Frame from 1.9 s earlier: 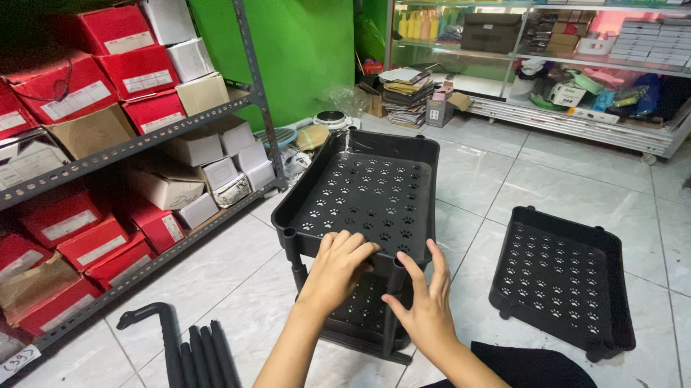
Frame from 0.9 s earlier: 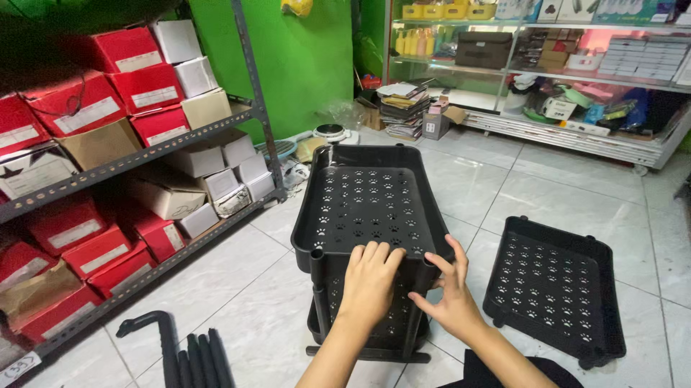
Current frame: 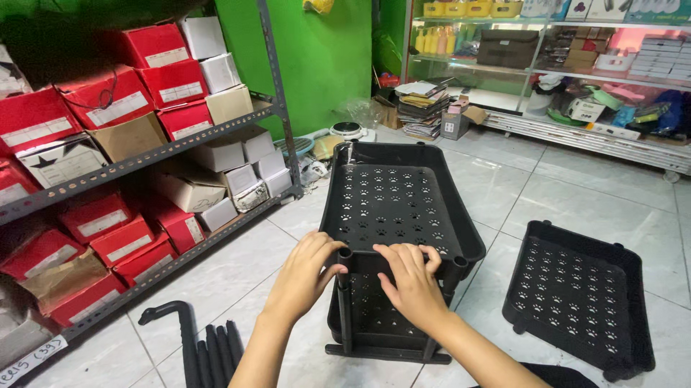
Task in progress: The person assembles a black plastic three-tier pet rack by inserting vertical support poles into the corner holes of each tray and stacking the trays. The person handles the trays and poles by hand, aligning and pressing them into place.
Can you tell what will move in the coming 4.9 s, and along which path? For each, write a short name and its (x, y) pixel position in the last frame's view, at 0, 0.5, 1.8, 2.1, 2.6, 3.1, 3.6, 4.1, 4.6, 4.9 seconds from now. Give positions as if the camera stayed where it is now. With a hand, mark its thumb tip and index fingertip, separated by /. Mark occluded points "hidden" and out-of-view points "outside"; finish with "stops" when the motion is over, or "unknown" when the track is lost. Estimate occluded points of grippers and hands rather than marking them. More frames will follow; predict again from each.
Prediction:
black plastic two-tier rack with paw-print trays: (393, 231) (400, 229) (404, 231) (403, 231) (400, 233) (404, 230) (402, 234) (399, 231) (405, 227) (407, 228)
left hand: (347, 270)/(341, 247) (381, 275)/(370, 252) (366, 276)/(364, 261) (366, 279)/(366, 265) (364, 279)/(364, 264) (430, 291)/(447, 265) (461, 277)/(469, 239) (457, 279)/(471, 242) (428, 269)/(430, 254) (386, 276)/(377, 257)
right hand: (381, 276)/(378, 247) (407, 276)/(406, 246) (372, 306)/(400, 253) (373, 306)/(394, 257) (374, 306)/(390, 257) (487, 256)/(489, 229) (490, 249)/(480, 240) (469, 275)/(484, 239) (466, 271)/(493, 235) (414, 281)/(423, 241)

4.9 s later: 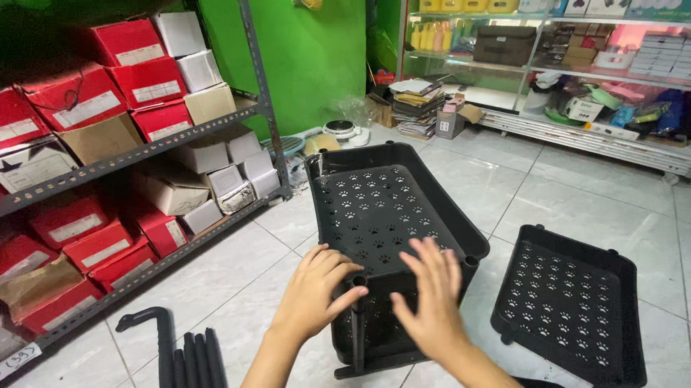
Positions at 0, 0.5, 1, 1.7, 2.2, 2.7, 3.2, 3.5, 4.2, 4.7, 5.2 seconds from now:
black plastic two-tier rack with paw-print trays: (389, 239) (387, 238) (380, 247) (385, 247) (368, 247) (369, 248) (376, 246) (382, 245) (390, 248) (387, 246) (379, 244)
left hand: (365, 291)/(357, 270) (365, 297)/(343, 282) (438, 302)/(417, 300) (354, 268)/(357, 253) (388, 275)/(390, 264) (332, 268)/(326, 250) (329, 273)/(313, 266) (360, 282)/(355, 273) (320, 271)/(325, 259) (359, 293)/(349, 273) (379, 297)/(374, 273)
right hand: (396, 295)/(406, 254) (380, 290)/(378, 278) (446, 276)/(439, 276) (371, 286)/(369, 259) (406, 281)/(407, 268) (397, 273)/(396, 259) (339, 270)/(347, 266) (368, 274)/(388, 265) (343, 296)/(346, 280) (372, 304)/(394, 290) (406, 292)/(421, 265)

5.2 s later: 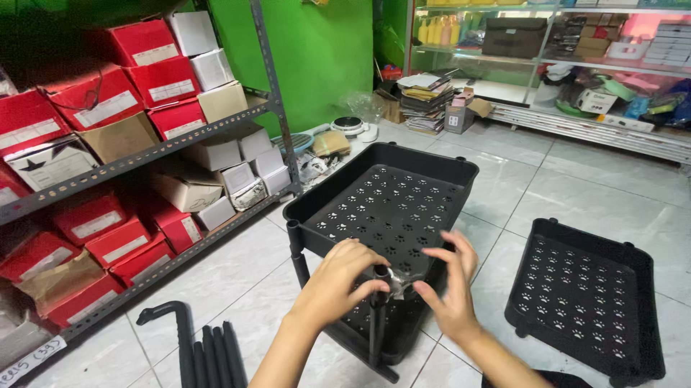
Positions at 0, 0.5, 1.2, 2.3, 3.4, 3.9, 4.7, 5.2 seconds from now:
left hand: (389, 287)/(383, 264) (375, 280)/(372, 259) (384, 282)/(377, 261) (363, 274)/(348, 253) (374, 282)/(394, 257) (324, 281)/(322, 270) (357, 285)/(356, 276) (351, 286)/(353, 276)
right hand: (414, 283)/(429, 256) (371, 311)/(410, 281) (377, 307)/(420, 274) (360, 295)/(364, 260) (428, 275)/(428, 259) (362, 278)/(365, 267) (384, 283)/(373, 266) (381, 278)/(368, 271)

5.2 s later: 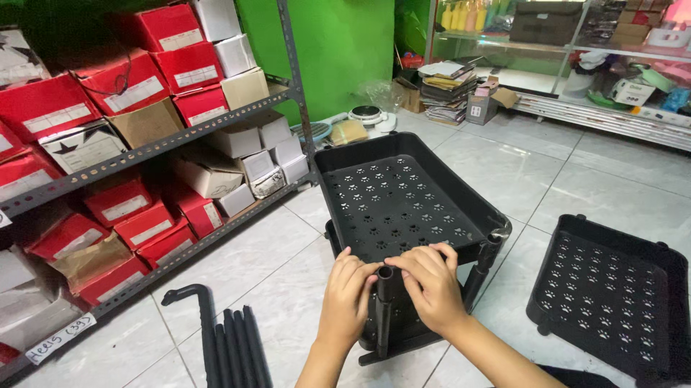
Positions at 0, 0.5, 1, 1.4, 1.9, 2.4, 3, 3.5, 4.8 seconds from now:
black plastic two-tier rack with paw-print trays: (406, 227) (407, 229) (408, 229) (405, 229) (404, 229) (407, 229) (394, 228) (392, 230) (383, 231)
left hand: (374, 276)/(377, 266) (381, 240)/(376, 251) (381, 240)/(377, 258) (382, 245)/(377, 260) (381, 249)/(377, 257) (383, 246)/(377, 257) (466, 255)/(459, 244) (434, 265)/(443, 250) (436, 248)/(423, 259)
right hand: (405, 270)/(391, 262) (384, 243)/(388, 252) (384, 240)/(390, 246) (387, 245)/(389, 249) (383, 251)/(388, 259) (387, 246)/(383, 249) (466, 218)/(458, 222) (456, 233)/(451, 235) (435, 234)/(433, 240)

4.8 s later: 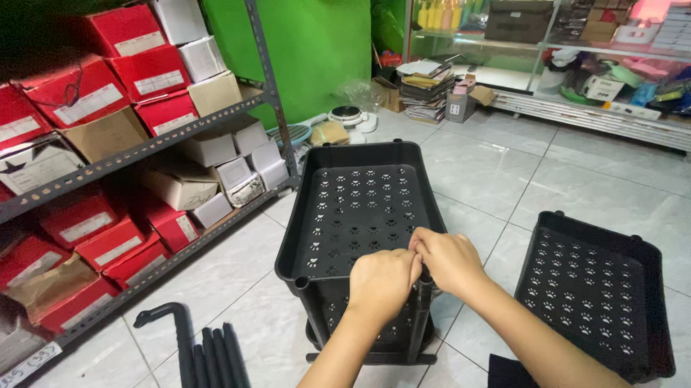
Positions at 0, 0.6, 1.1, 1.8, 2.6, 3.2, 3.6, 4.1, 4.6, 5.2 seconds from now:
left hand: (419, 259)/(406, 270) (421, 262)/(406, 271) (423, 265)/(409, 275) (418, 267)/(405, 276) (387, 264)/(367, 272) (407, 282)/(406, 267) (361, 279)/(370, 259) (380, 274)/(387, 248) (387, 266)/(389, 248) (374, 260)/(376, 253)
right hand: (418, 242)/(416, 248) (422, 257)/(418, 249) (425, 265)/(420, 255) (417, 245)/(419, 247) (419, 261)/(418, 257) (420, 259)/(422, 239) (385, 266)/(401, 249) (423, 251)/(435, 232) (402, 257)/(418, 242) (420, 267)/(435, 251)

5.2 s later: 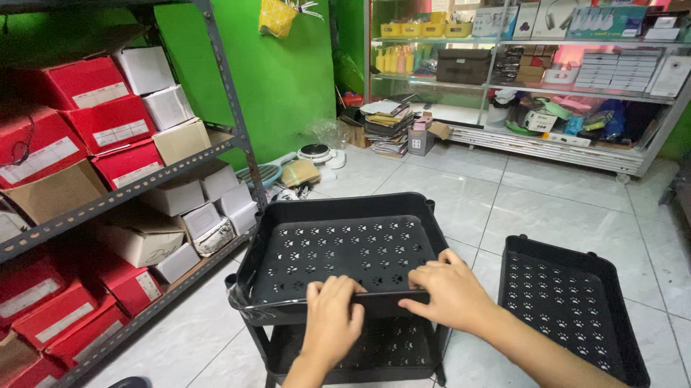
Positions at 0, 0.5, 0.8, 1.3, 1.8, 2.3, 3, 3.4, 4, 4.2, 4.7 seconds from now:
black plastic two-tier rack with paw-print trays: (344, 285) (340, 282) (340, 280) (350, 278) (353, 275) (353, 274) (351, 276) (357, 280) (359, 279) (354, 279) (340, 279)
left hand: (357, 305)/(358, 296) (371, 307)/(372, 295) (378, 317)/(377, 312) (385, 312)/(379, 311) (415, 314)/(405, 316) (414, 320)/(403, 321) (392, 332)/(372, 342) (386, 330)/(376, 327) (376, 310)/(366, 313) (363, 310)/(351, 312) (320, 302)/(308, 307)
right hand: (403, 307)/(416, 289) (407, 313)/(413, 296) (388, 325)/(387, 311) (402, 285)/(404, 291) (402, 277)/(405, 292) (402, 283)/(405, 294) (418, 317)/(419, 291) (396, 316)/(408, 300) (384, 322)/(383, 306) (404, 298)/(413, 293) (402, 323)/(412, 299)

